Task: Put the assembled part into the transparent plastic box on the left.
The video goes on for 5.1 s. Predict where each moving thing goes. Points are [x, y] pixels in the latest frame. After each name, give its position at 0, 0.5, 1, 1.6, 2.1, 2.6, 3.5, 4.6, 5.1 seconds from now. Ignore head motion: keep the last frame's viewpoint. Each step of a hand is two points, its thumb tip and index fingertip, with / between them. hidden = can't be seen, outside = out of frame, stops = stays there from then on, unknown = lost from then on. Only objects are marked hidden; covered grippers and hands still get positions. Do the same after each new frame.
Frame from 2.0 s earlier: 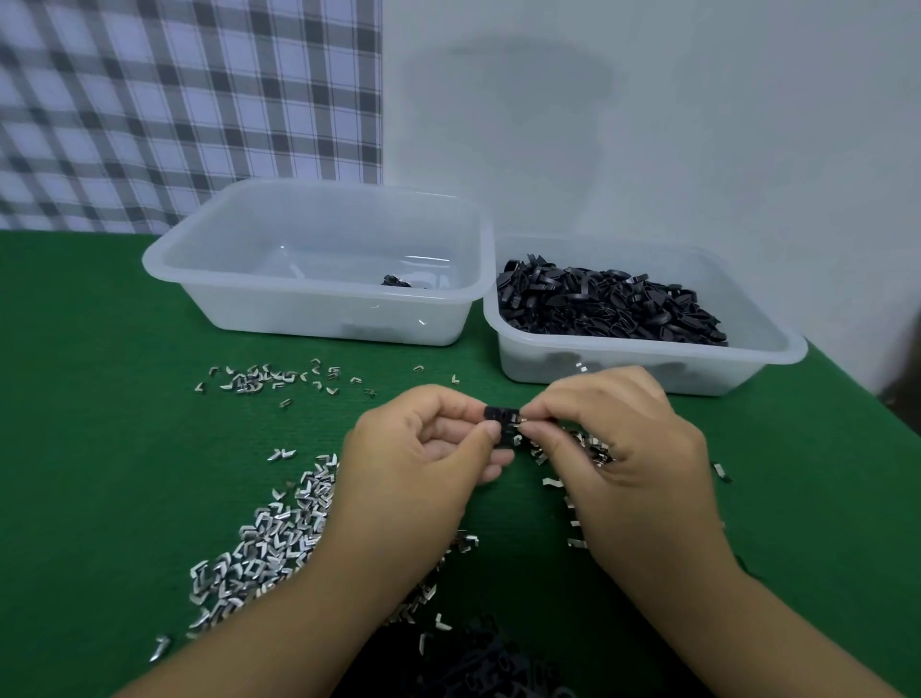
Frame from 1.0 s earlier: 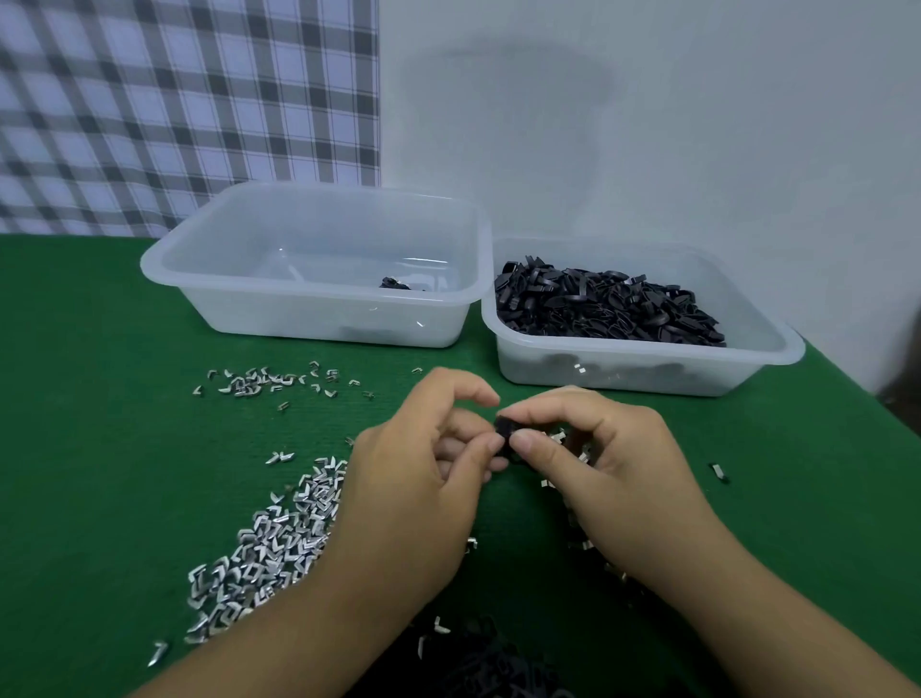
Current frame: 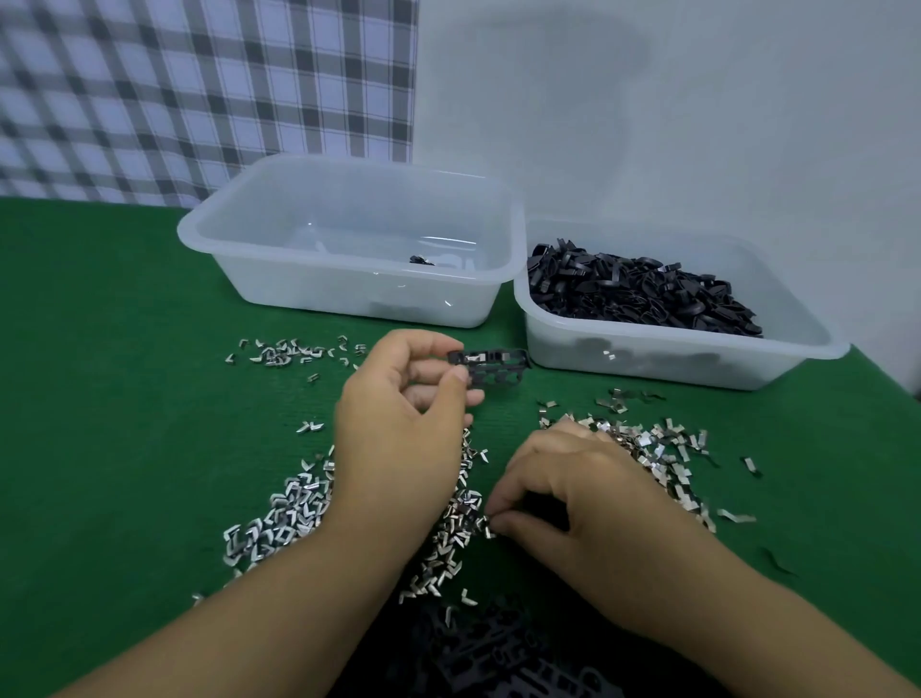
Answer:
black plastic frame part: [491, 366] [522, 394] [549, 426] [548, 438] [545, 440] [545, 450] [540, 418] [543, 430] [548, 438]
small bent silver clip: [488, 527] [557, 417] [566, 397] hidden hidden [546, 416] [557, 405] [548, 413] hidden
left hand: [460, 366]/[465, 349] [486, 392]/[507, 375] [526, 412]/[562, 383] [541, 402]/[547, 401] [537, 409]/[551, 414] [532, 411]/[562, 421] [518, 397]/[541, 388] [521, 402]/[564, 399] [534, 411]/[565, 389]
right hand: [476, 518]/[478, 520] [547, 436]/[559, 437] [559, 411]/[562, 415] [549, 414]/[547, 433] [557, 407]/[541, 389] [558, 402]/[553, 400] [556, 415]/[562, 408] [548, 426]/[537, 405] [550, 433]/[540, 407]

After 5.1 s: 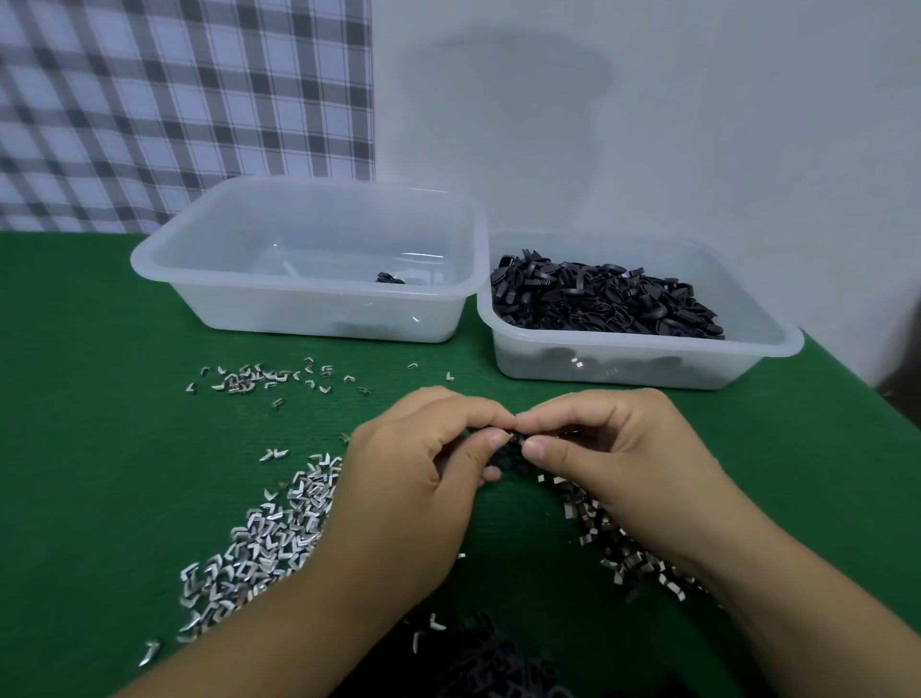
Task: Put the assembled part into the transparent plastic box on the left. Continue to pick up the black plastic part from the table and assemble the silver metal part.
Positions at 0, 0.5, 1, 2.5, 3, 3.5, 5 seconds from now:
black plastic frame part: [511, 453] [508, 436] [508, 450] [488, 418] [490, 421] [485, 421] [391, 278]
small black plastic cap: hidden hidden hidden [537, 395] [527, 413] [514, 418] hidden
left hand: [496, 427]/[524, 403] [499, 435]/[513, 431] [484, 423]/[497, 414] [450, 390]/[462, 401] [455, 395]/[467, 402] [460, 397]/[481, 402] [496, 579]/[504, 540]
right hand: [514, 447]/[501, 422] [513, 447]/[502, 443] [532, 386]/[522, 358] [524, 415]/[519, 389] [517, 427]/[514, 405] [514, 418]/[503, 413] [487, 468]/[477, 481]

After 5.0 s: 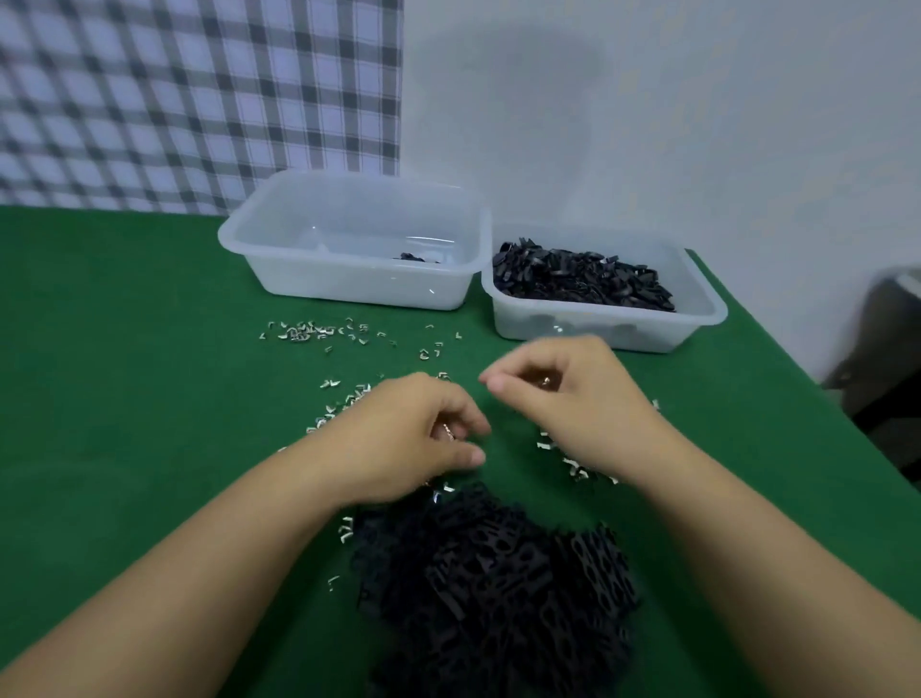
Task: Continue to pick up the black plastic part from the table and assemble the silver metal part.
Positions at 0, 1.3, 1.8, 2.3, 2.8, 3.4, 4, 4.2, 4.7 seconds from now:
black plastic frame part: hidden [512, 332] [484, 345] [479, 345] [501, 376] [516, 385] [508, 380] stops
flat silver metal contact: hidden hidden hidden hidden [521, 372] [522, 372] [514, 376] [515, 375] [498, 367]
left hand: [489, 455]/[495, 434] [506, 338]/[502, 334] [471, 346]/[472, 339] [468, 351]/[470, 348] [496, 375]/[501, 371] [505, 374]/[515, 379] [506, 389]/[514, 376] stops
right hand: [485, 383]/[478, 389] [535, 325]/[534, 309] [533, 396]/[526, 394] [518, 389]/[515, 395] [525, 375]/[524, 361] [529, 372]/[527, 364] [531, 372]/[527, 371] [530, 371]/[529, 370] [515, 384]/[519, 377]

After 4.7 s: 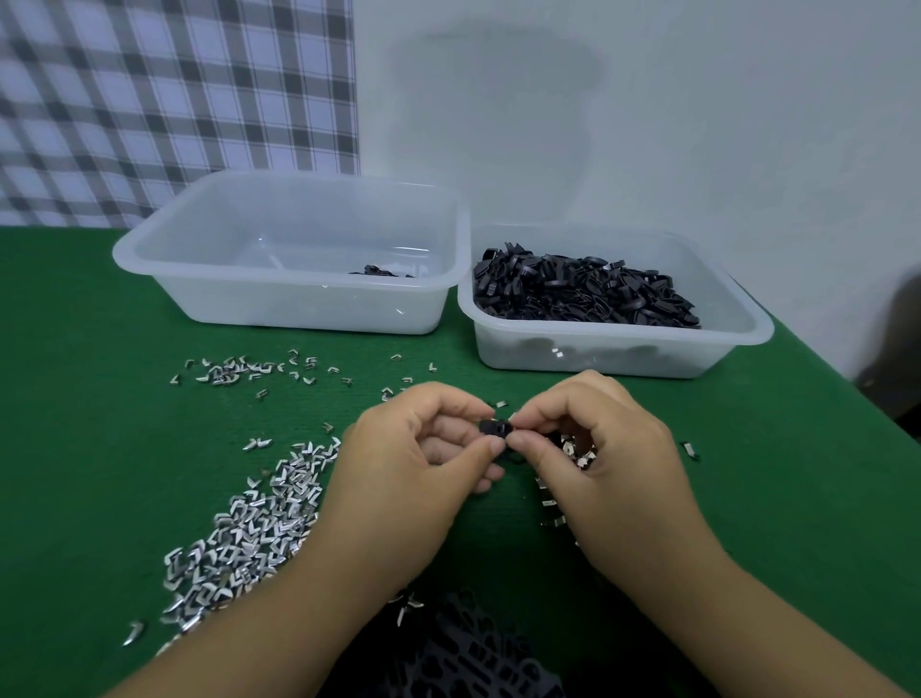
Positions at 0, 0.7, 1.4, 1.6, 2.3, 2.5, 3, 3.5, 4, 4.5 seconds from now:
black plastic frame part: [497, 430] [462, 403] [435, 389] [452, 408] [486, 467] [501, 432] stops
flat silver metal contact: [482, 414] [452, 398] [424, 385] [441, 400] [477, 416] [488, 420] [494, 419] stops
flat silver metal contact: hidden hidden hidden hidden [502, 427] [522, 418] [517, 423] stops
left hand: [500, 446]/[503, 424] [444, 413]/[455, 399] [416, 403]/[434, 375] [430, 417]/[463, 392] [496, 428]/[507, 449] [476, 427]/[504, 405] [482, 426]/[500, 415] [483, 426]/[502, 415] [485, 427]/[504, 413] [489, 429]/[509, 409]
right hand: [505, 438]/[511, 430] [527, 378]/[513, 374] [513, 394]/[502, 395] [509, 390]/[507, 401] [516, 436]/[509, 427] [543, 415]/[538, 407] [535, 419]/[533, 419] stops

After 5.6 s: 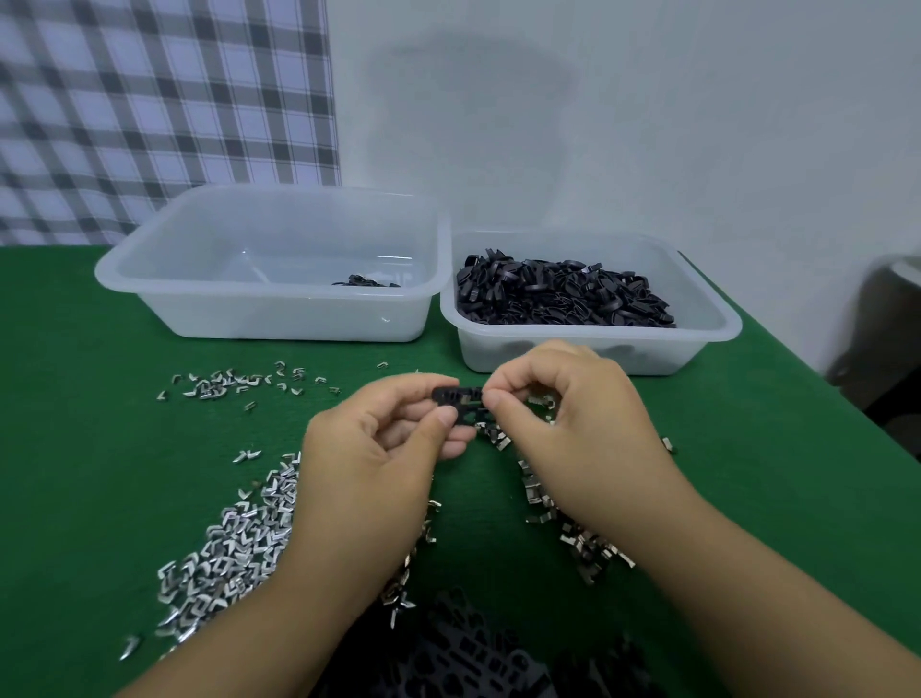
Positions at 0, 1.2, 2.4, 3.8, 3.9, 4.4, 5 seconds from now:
black plastic frame part: [463, 403] [444, 399] [475, 421] [417, 377] [420, 378] [427, 382] [457, 402]
flat silver metal contact: hidden [436, 387] hidden [404, 369] [407, 370] [416, 372] [450, 391]
flat silver metal contact: hidden [457, 390] hidden [429, 365] [433, 366] [441, 370] hidden
small bent silver clip: hidden [454, 439] [479, 411] hidden hidden hidden hidden
small bent silver clip: hidden hidden hidden [419, 487] [419, 487] [450, 445] [488, 393]
left hand: [453, 411]/[462, 384] [422, 395]/[419, 374] [472, 425]/[472, 421] [386, 379]/[388, 360] [390, 379]/[390, 360] [399, 382]/[400, 362] [437, 403]/[440, 379]
right hand: [480, 394]/[478, 403] [462, 444]/[460, 452] [483, 413]/[481, 407] [415, 479]/[405, 474] [413, 479]/[407, 478] [440, 467]/[448, 478] [499, 399]/[488, 388]

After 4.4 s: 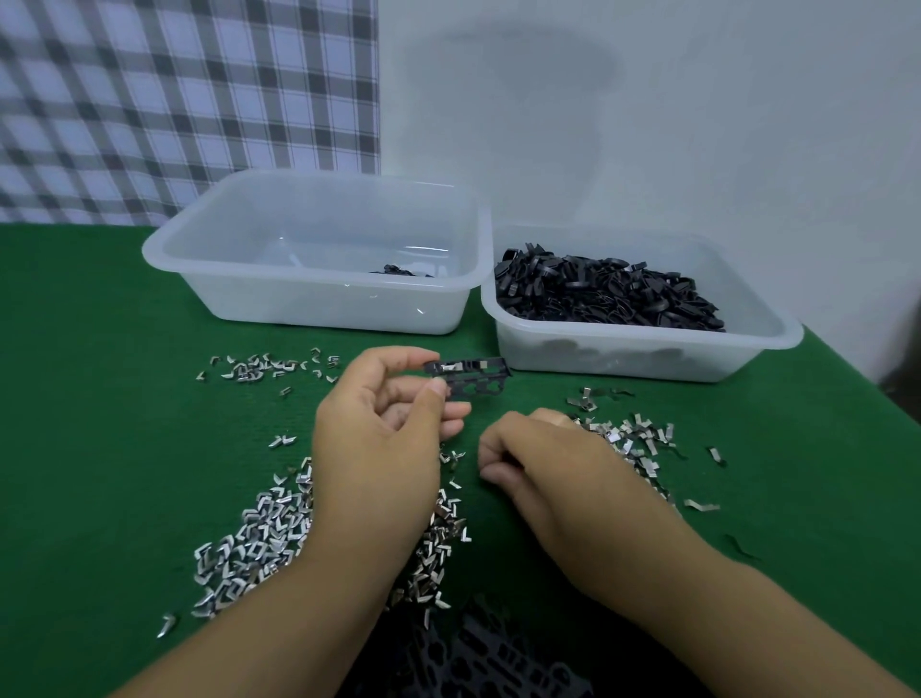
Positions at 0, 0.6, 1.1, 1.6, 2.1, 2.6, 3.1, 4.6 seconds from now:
black plastic frame part: [469, 376] [500, 399] [506, 408] [511, 417] [510, 424] [505, 419] [508, 418] [507, 411]
flat silver metal contact: [458, 366] [493, 387] [503, 396] hidden hidden hidden hidden hidden
small bent silver clip: [489, 442] [533, 390] [528, 401] [523, 410] [518, 417] [505, 415] hidden hidden
left hand: [439, 374]/[444, 354] [478, 398]/[485, 373] [494, 411]/[502, 385] [499, 418]/[515, 399] [494, 422]/[511, 406] [484, 419]/[518, 406] [511, 420]/[518, 403] [473, 393]/[488, 394]
right hand: [478, 465]/[488, 477] [543, 397]/[533, 385] [531, 404]/[530, 396] [536, 413]/[537, 409] [526, 422]/[528, 421] [511, 428]/[498, 416] [515, 430]/[506, 422] [552, 413]/[549, 385]

